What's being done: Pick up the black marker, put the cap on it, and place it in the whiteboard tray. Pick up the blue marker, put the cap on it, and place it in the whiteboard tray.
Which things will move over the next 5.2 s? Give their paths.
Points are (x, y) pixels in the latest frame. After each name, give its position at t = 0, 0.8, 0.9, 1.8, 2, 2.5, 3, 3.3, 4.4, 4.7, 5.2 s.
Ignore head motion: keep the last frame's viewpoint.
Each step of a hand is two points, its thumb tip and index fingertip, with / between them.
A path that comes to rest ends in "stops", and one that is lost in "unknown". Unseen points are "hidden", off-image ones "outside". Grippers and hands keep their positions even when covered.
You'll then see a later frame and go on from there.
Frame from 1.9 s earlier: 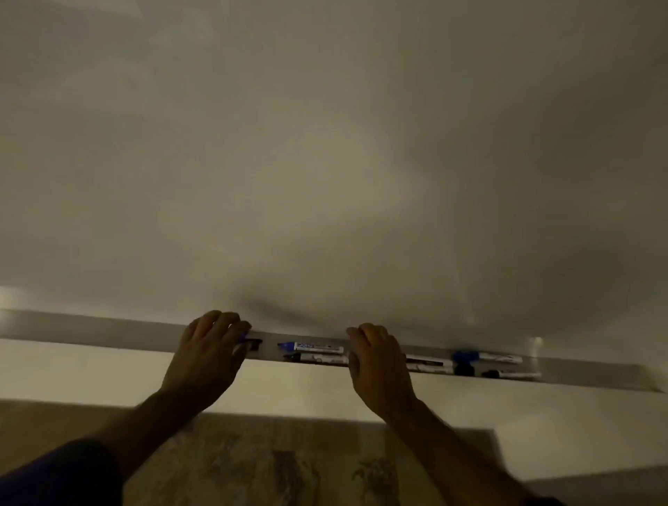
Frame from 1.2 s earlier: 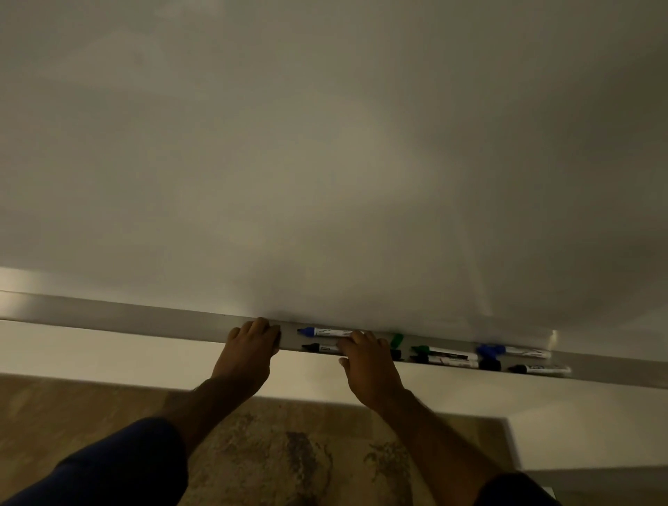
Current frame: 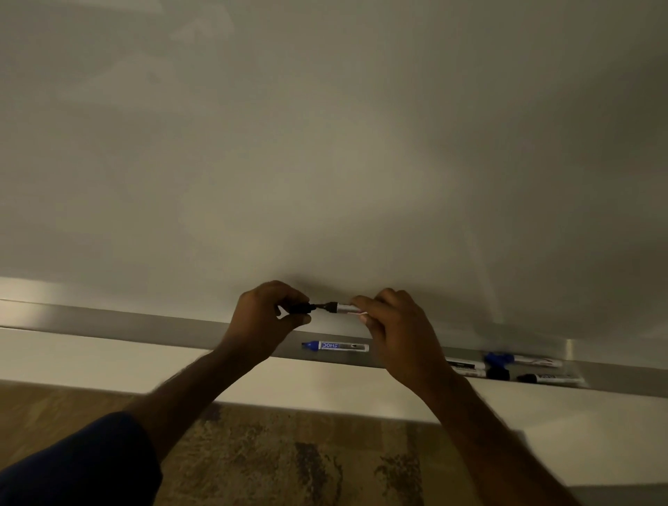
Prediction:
black marker with white barrel: (350, 309) (353, 319) (351, 316) (336, 348) (333, 354) stops
black marker cap: (300, 309) (316, 318) (314, 315) (309, 345) (308, 350) (308, 356) stops
blue marker with white barrel: (336, 346) (336, 346) (336, 346) (336, 346) (336, 346) (336, 346) (334, 346) (332, 349) (349, 307) (351, 279) (353, 281)
blue marker cap: hidden hidden hidden (261, 334) (261, 334) (261, 334) hidden hidden (275, 312) (290, 270) (314, 276)
left hand: (309, 318)/(309, 302) (318, 318)/(328, 311) (315, 315)/(325, 307) (310, 349)/(316, 344) (310, 351)/(312, 343) (308, 354)/(312, 345) (278, 338)/(281, 329) (264, 337)/(269, 337) (274, 313)/(284, 303) (283, 276)/(291, 259) (303, 280)/(318, 262)
right hand: (363, 315)/(354, 299) (361, 317)/(354, 306) (356, 315)/(349, 307) (336, 351)/(337, 345) (334, 353)/(335, 349) (343, 362)/(337, 351) (344, 342)/(340, 342) (339, 351)/(338, 349) (365, 314)/(360, 303) (376, 286)/(366, 268) (377, 289)/(364, 269)

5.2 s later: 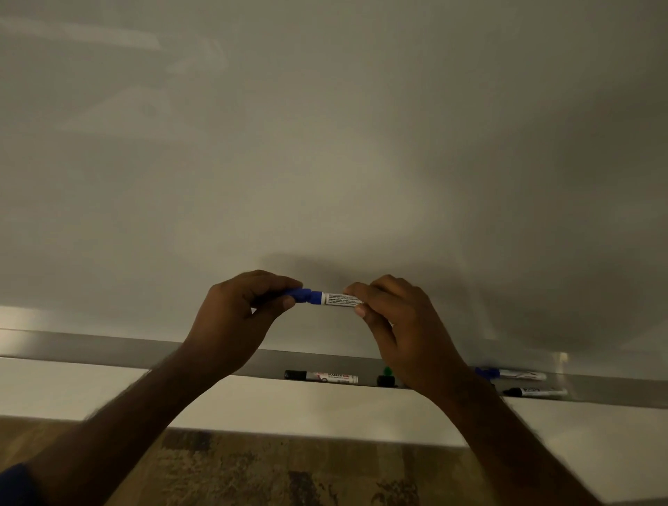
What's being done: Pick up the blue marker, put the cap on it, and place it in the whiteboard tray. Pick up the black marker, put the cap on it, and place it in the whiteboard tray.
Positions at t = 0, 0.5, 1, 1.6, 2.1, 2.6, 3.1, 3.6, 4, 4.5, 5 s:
blue marker with white barrel: (336, 299) (336, 311) (332, 338) (322, 368) stops
blue marker cap: (297, 295) (304, 310) (305, 334) (297, 365) stops
black marker with white barrel: (440, 385) (440, 385) (440, 385) (440, 385) (440, 385) (440, 385) (440, 385) (441, 387) (454, 376) (515, 290) (570, 211)
black marker cap: (386, 381) (386, 381) (386, 381) (386, 381) (386, 381) (386, 381) (391, 382) (387, 382) (392, 379) (434, 288) (475, 207)
left hand: (288, 300)/(302, 282) (296, 307)/(306, 300) (295, 331)/(304, 321) (287, 364)/(293, 353) (286, 363)/(293, 358) (297, 355)/(299, 344) (395, 383)/(398, 373) (391, 382)/(390, 376) (397, 379)/(399, 378) (438, 296)/(457, 286) (481, 222)/(498, 194)
right hand: (357, 306)/(346, 288) (349, 307)/(340, 299) (346, 343)/(338, 328) (336, 368)/(327, 360) (335, 369)/(327, 360) (396, 361)/(390, 348) (452, 381)/(445, 376) (454, 389)/(445, 377) (467, 373)/(455, 364) (534, 295)/(525, 283) (603, 214)/(580, 199)

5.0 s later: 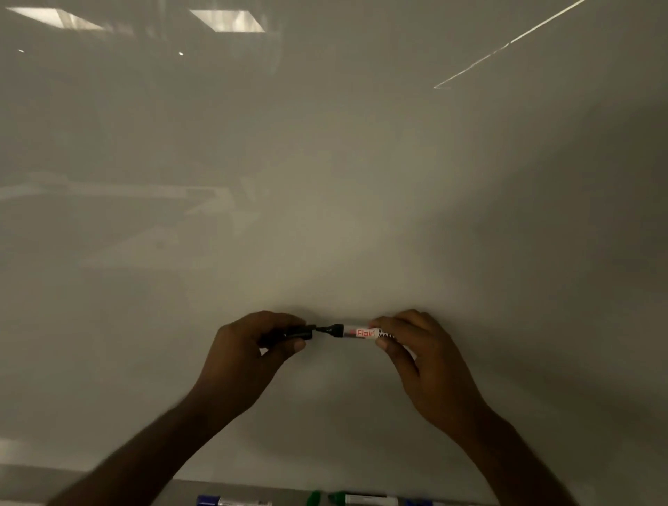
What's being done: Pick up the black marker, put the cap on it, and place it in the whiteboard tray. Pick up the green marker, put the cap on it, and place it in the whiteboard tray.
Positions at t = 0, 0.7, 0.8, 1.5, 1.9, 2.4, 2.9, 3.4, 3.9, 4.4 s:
black marker with white barrel: (357, 333) (340, 301) (341, 298) (344, 304) (340, 388) (324, 479) outside outside outside outside
black marker cap: (297, 332) (304, 298) (305, 295) (312, 298) (309, 383) (303, 482) outside outside hidden hidden
left hand: (299, 343)/(304, 322) (297, 304)/(307, 295) (296, 300)/(308, 299) (307, 299)/(320, 300) (308, 383)/(316, 373) (296, 497)/(303, 483) outside outside/(286, 499) (317, 490)/outside (318, 478)/(310, 494)
right hand: (382, 334)/(370, 323) (365, 305)/(354, 290) (364, 299)/(354, 287) (364, 301)/(356, 299) (361, 389)/(354, 369) (341, 484)/(336, 474) outside outside outside outside/(375, 505)

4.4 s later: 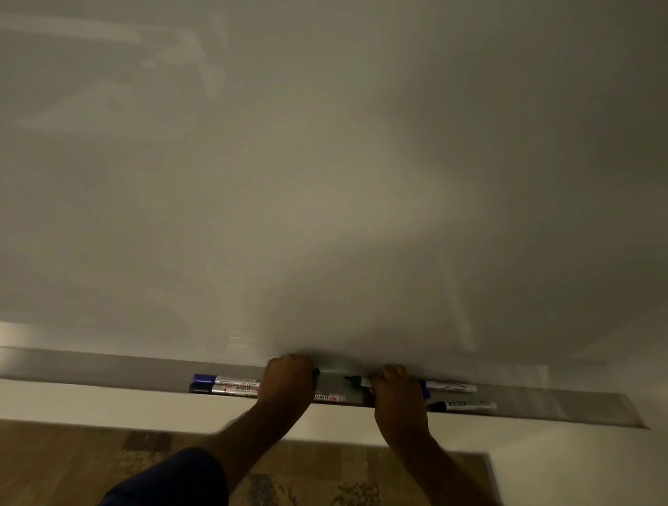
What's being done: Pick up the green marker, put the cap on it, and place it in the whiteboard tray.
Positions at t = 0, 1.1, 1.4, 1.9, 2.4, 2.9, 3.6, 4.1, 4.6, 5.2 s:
black marker with white barrel: (323, 398) (323, 398) (323, 398) (323, 398) (323, 398) (323, 398) (323, 398) (323, 398) (323, 398) (297, 398)
green marker with white barrel: (373, 383) (382, 244) (373, 213) (365, 213) (358, 222) (320, 328) (312, 375) (313, 386) (309, 390) (301, 389)
green marker cap: (315, 371) (278, 213) (272, 181) (305, 197) (310, 211) (292, 319) (294, 372) (297, 383) (292, 386) (280, 385)
left hand: (316, 365)/(307, 376) (289, 222)/(285, 193) (257, 177)/(257, 151) (278, 195)/(281, 162) (279, 212)/(284, 184) (282, 322)/(285, 307) (282, 385)/(290, 380) (283, 386)/(291, 381) (255, 389)/(274, 368) (252, 396)/(269, 374)
right hand: (375, 391)/(372, 385) (383, 251)/(379, 234) (395, 226)/(377, 191) (381, 222)/(363, 187) (363, 226)/(357, 207) (336, 326)/(322, 306) (329, 403)/(321, 387) (329, 390)/(321, 383) (325, 394)/(310, 381) (305, 388)/(300, 381)

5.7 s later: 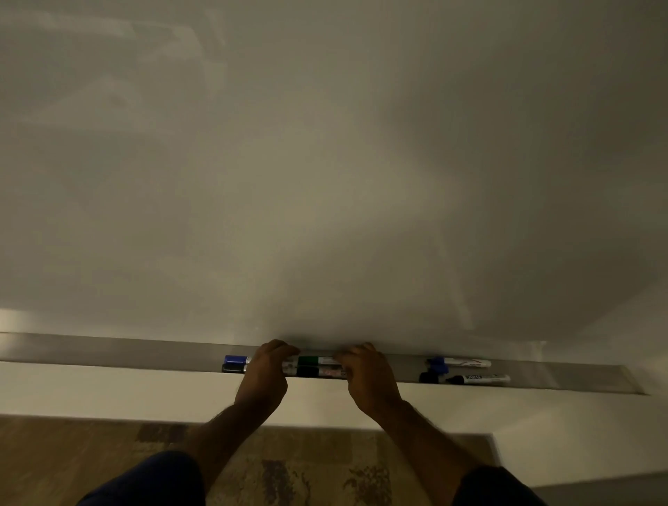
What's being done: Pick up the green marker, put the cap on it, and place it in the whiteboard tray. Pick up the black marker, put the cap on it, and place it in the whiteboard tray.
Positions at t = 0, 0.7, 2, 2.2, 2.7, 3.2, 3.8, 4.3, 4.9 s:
black marker with white barrel: (332, 372) (338, 372) (342, 373) (342, 373) (356, 376) stops
green marker with white barrel: (333, 361) (338, 364) (342, 365) (342, 365) (354, 368) stops
black marker with blue-lettered barrel: (478, 380) (478, 380) (478, 380) (478, 380) (478, 380) (468, 381) (475, 381) (490, 343) (572, 260)
black marker cap: (429, 378) (429, 378) (429, 378) (429, 378) (429, 378) (428, 378) (427, 373) (439, 331) (496, 254)
left hand: (283, 371)/(297, 351) (302, 370)/(313, 347) (305, 371)/(317, 349) (304, 371)/(316, 350) (338, 370)/(352, 351) (431, 379)/(428, 366) (435, 374)/(430, 367) (447, 333)/(449, 321) (503, 268)/(519, 236)
right hand: (345, 364)/(334, 353) (361, 369)/(344, 354) (364, 371)/(349, 353) (365, 371)/(348, 353) (395, 366)/(384, 351) (479, 383)/(467, 370) (477, 379)/(470, 372) (493, 345)/(483, 334) (599, 269)/(573, 242)

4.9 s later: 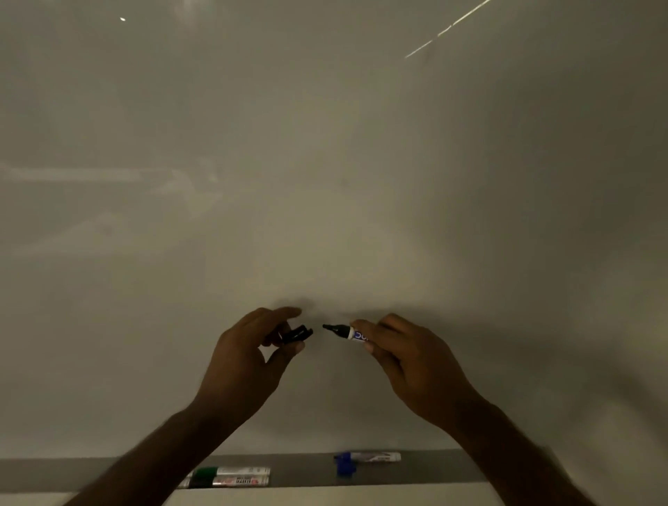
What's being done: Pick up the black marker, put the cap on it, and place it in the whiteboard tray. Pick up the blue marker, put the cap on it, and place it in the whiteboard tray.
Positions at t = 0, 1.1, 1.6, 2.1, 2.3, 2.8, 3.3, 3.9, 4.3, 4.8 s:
black marker with blue-lettered barrel: (357, 335) (347, 342) (346, 376) (332, 453) (326, 470) (316, 478) (309, 479) (317, 482) (341, 480) hidden
black marker cap: (297, 335) (313, 342) (312, 376) (310, 455) (306, 470) (299, 479) (287, 481) (291, 481) (282, 480) (282, 480)
blue marker with white barrel: (369, 457) (369, 457) (369, 457) (369, 457) (369, 457) (369, 457) (369, 457) (373, 460) (375, 462) (390, 462)
left hand: (299, 346)/(301, 319) (306, 343)/(320, 339) (312, 386)/(313, 371) (309, 454)/(319, 449) (298, 471)/(310, 465) (295, 473)/(298, 475) (291, 481)/(286, 477) (306, 484)/(305, 462) (344, 468)/(338, 457) (350, 464)/(343, 467)
right hand: (367, 340)/(353, 320) (341, 341)/(341, 338) (336, 387)/(339, 363) (337, 456)/(335, 455) (333, 467)/(329, 463) (328, 478)/(324, 477) (318, 478)/(316, 478) (355, 472)/(347, 462) (395, 495)/(386, 487) (410, 463)/(398, 461)

